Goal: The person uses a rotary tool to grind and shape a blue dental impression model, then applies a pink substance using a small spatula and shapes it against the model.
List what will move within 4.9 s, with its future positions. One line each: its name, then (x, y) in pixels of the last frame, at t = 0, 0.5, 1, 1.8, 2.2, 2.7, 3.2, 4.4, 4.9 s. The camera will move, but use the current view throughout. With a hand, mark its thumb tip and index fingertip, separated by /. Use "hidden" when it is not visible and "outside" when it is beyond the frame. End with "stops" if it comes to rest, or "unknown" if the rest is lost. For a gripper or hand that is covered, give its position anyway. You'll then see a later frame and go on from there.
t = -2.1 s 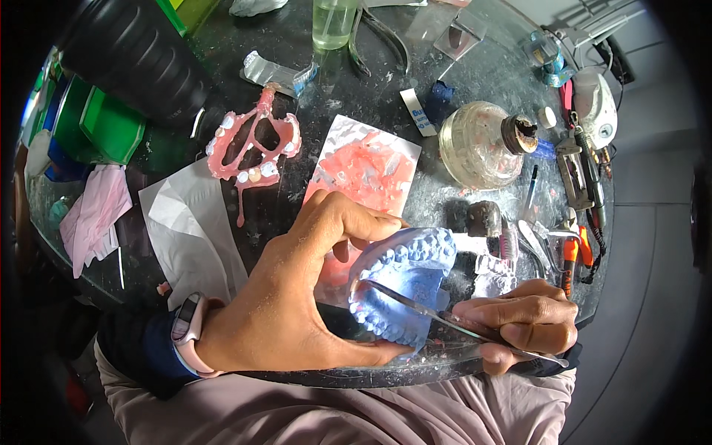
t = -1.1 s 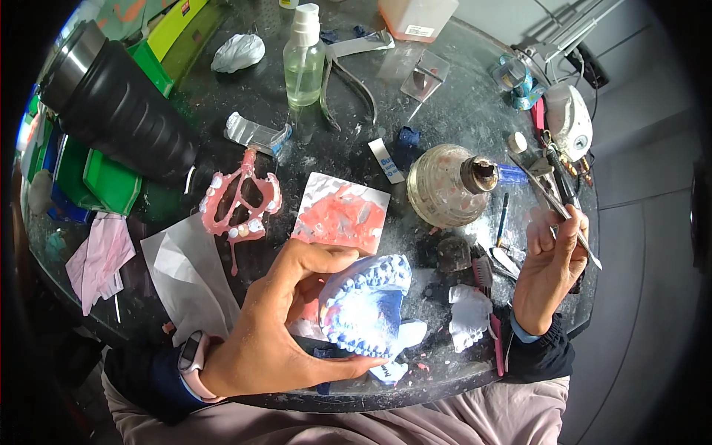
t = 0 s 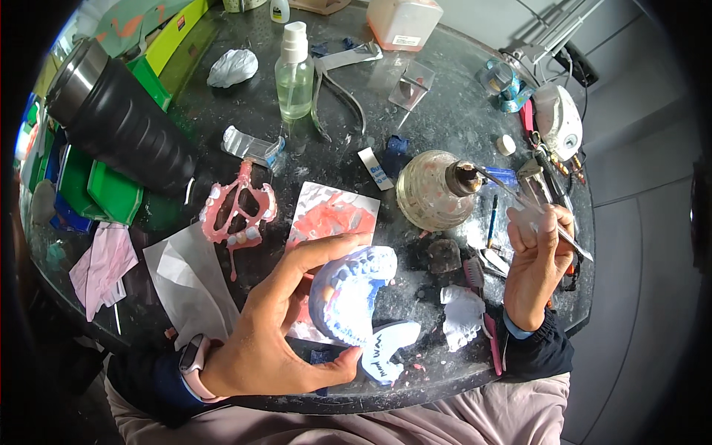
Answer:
blue dental model with teeth: (348, 295) (352, 296) (352, 296) (352, 296) (351, 297) (352, 299) (366, 306) (366, 309) (374, 313)
metal wax knife spatula: (534, 208) (536, 208) (534, 207) (537, 208) (537, 208) (538, 212) (541, 212) (544, 212) (475, 354)
left hand: (360, 356)/(356, 242) (357, 356)/(353, 241) (366, 358)/(358, 243) (355, 360)/(355, 240) (348, 348)/(360, 237) (348, 351)/(362, 243) (339, 345)/(383, 268) (337, 336)/(380, 267) (341, 347)/(377, 269)
right hand: (551, 218)/(546, 209) (553, 219)/(548, 209) (552, 219)/(547, 209) (554, 221)/(549, 208) (556, 214)/(549, 203) (556, 220)/(551, 212) (559, 223)/(555, 211) (564, 225)/(555, 208) (486, 385)/(501, 369)

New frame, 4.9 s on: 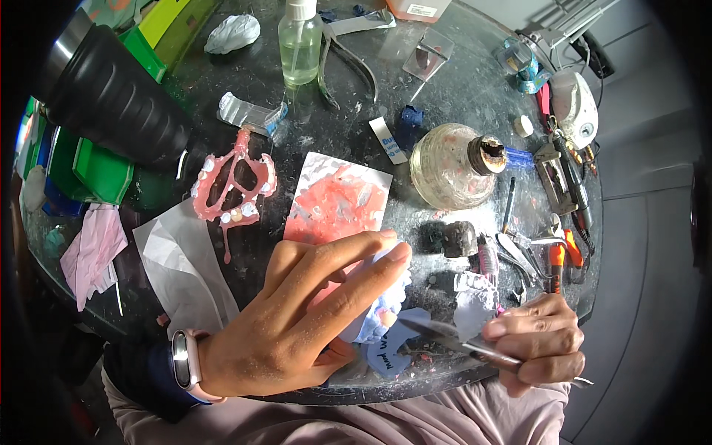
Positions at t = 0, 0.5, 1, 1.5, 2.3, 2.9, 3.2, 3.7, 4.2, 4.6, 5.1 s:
blue dental model with teeth: (380, 303) (375, 304) (376, 308) (378, 308) (343, 272) (339, 289) (341, 293) (341, 305) (350, 357) (350, 374) (352, 373)
metal wax knife spatula: (487, 352) (473, 361) (492, 344) (490, 349) (560, 200) (555, 200) (559, 200) (561, 199) (569, 215) (488, 372) (489, 371)
left hand: (343, 337)/(387, 255) (342, 335)/(391, 257) (337, 334)/(394, 261) (336, 336)/(394, 262) (353, 354)/(343, 198) (370, 342)/(361, 224) (370, 343)/(365, 235) (369, 351)/(349, 218) (376, 360)/(375, 238) (374, 377)/(383, 282) (371, 378)/(363, 283)
right hand: (497, 385)/(514, 369) (483, 402)/(500, 373) (500, 381)/(519, 353) (500, 383)/(510, 356) (584, 217)/(574, 200) (581, 220)/(574, 200) (583, 222)/(574, 198) (589, 222)/(579, 200) (598, 245)/(589, 216) (514, 403)/(529, 357) (504, 399)/(517, 359)

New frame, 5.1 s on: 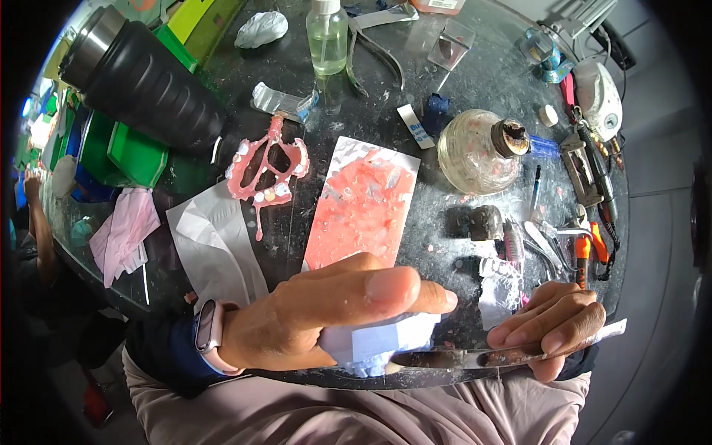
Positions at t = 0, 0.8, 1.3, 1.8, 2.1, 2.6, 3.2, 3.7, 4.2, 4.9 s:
blue dental model with teeth: (376, 342) (381, 337) (382, 311) (382, 330) (385, 329) (389, 337) (385, 320) (378, 315) (374, 310) (365, 304)
metal wax knife spatula: (512, 356) (520, 356) (555, 274) (547, 231) (562, 245) (597, 257) (528, 302) (495, 324) (496, 315) (509, 302)
left hand: (394, 356)/(391, 232) (394, 358)/(386, 228) (400, 340)/(364, 180) (398, 352)/(341, 190) (406, 360)/(386, 234) (396, 359)/(394, 251) (403, 350)/(379, 250) (397, 360)/(362, 202) (398, 356)/(354, 186) (385, 346)/(353, 196)
right hand: (524, 388)/(540, 343) (533, 379)/(554, 340) (545, 354)/(565, 325) (468, 349)/(478, 328) (471, 361)/(501, 334) (559, 359)/(611, 273) (519, 360)/(533, 339) (497, 357)/(526, 325) (486, 356)/(520, 315) (497, 369)/(534, 323)

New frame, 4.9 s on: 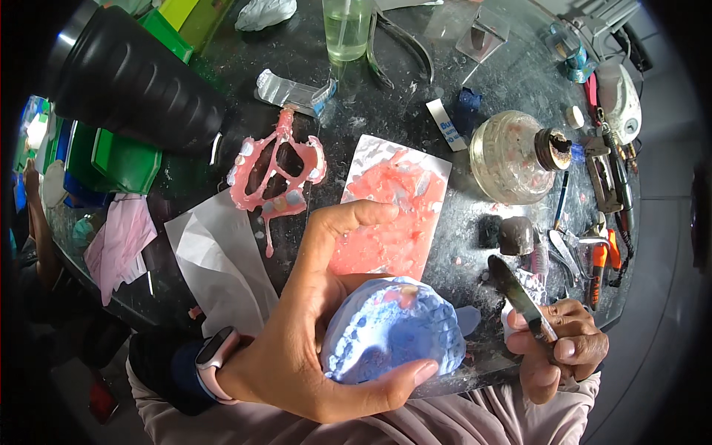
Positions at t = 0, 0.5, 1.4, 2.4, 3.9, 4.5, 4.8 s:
blue dental model with teeth: (393, 334) (396, 324) (434, 307) (342, 200) (417, 272) stops
metal wax knife spatula: (538, 326) (575, 306) (616, 200) (529, 274) (530, 356) (520, 355) (524, 358)
left hand: (412, 374)/(378, 208) (414, 375)/(399, 227) (395, 370)/(445, 262) (369, 282)/(308, 126) (390, 319)/(419, 240) (372, 316)/(424, 246) (371, 318)/(423, 246)
right hand: (521, 392)/(562, 350) (561, 360)/(568, 330) (638, 226)/(630, 197) (527, 316)/(551, 294) (537, 387)/(547, 359) (523, 393)/(538, 356) (529, 394)/(543, 356)

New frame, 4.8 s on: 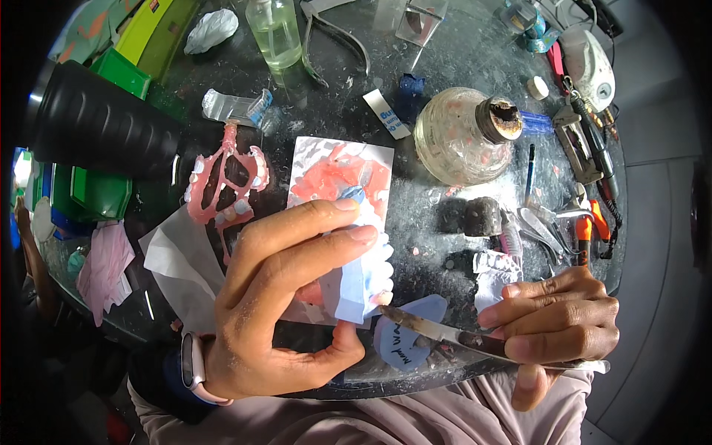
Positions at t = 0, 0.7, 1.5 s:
blue dental model with teeth: (360, 267) (362, 269) (315, 239)
metal wax knife spatula: (492, 346) (494, 336) (449, 287)
left hand: (330, 314)/(354, 237) (339, 316)/(354, 240) (336, 303)/(297, 201)
right hand: (503, 383)/(513, 342) (506, 387)/(520, 333) (449, 310)/(452, 283)

